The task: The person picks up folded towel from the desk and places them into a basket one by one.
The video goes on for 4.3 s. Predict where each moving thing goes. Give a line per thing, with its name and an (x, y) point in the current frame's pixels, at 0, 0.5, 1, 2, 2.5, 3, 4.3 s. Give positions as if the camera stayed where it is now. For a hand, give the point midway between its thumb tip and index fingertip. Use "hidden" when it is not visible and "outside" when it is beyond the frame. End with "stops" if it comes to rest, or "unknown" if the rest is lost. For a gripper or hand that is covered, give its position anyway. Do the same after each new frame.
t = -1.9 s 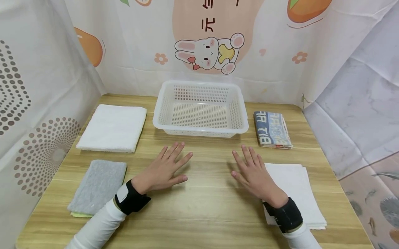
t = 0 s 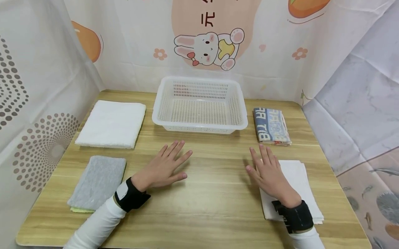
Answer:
right hand: (254, 158) (265, 161) unknown

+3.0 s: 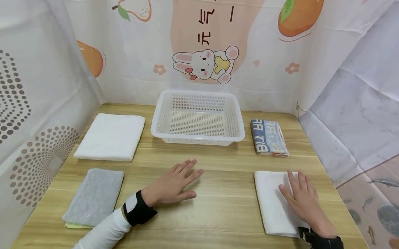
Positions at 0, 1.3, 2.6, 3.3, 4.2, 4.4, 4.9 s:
right hand: (290, 179) (294, 182) (295, 186) stops

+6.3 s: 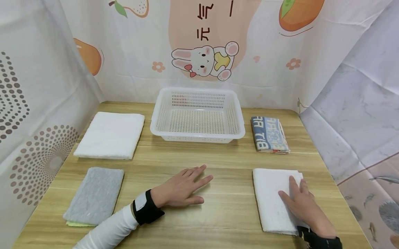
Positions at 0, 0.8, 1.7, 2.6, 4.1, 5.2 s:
folded white towel: (281, 201) (281, 201) hidden (278, 200) (275, 200) (272, 200)

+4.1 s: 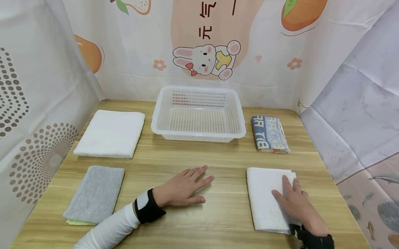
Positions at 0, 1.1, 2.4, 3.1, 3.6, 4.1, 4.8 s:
folded white towel: (275, 199) (273, 199) (271, 199) (268, 198) (264, 197) (262, 197) (259, 199)
right hand: (284, 184) (282, 184) (280, 183) (278, 182) stops

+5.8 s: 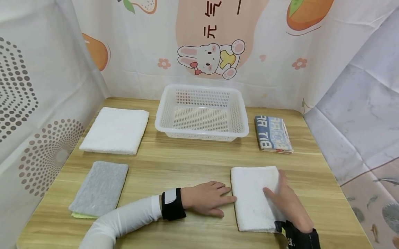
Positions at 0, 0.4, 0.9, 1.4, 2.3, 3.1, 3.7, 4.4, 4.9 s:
folded white towel: (257, 199) (255, 199) (254, 198) (250, 193) (232, 175) (210, 111) (195, 103) (194, 111) (193, 112)
left hand: (235, 209) (236, 210) (238, 210) (239, 197) (223, 167) (200, 103) (189, 95) (188, 107) (189, 108)
right hand: (279, 180) (276, 180) (273, 179) (269, 173) (256, 157) (236, 103) (212, 101) (206, 110) (206, 111)

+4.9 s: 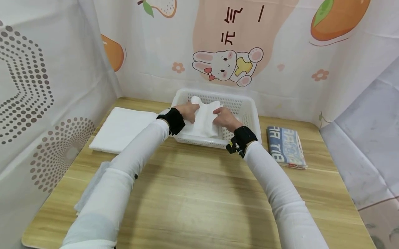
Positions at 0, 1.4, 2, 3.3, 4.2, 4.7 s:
folded white towel: (204, 118) (213, 123) stops
left hand: (200, 114) (211, 120) (218, 128) (214, 147) stops
right hand: (217, 118) (224, 121) (223, 120) (231, 153) (259, 146) (267, 145)

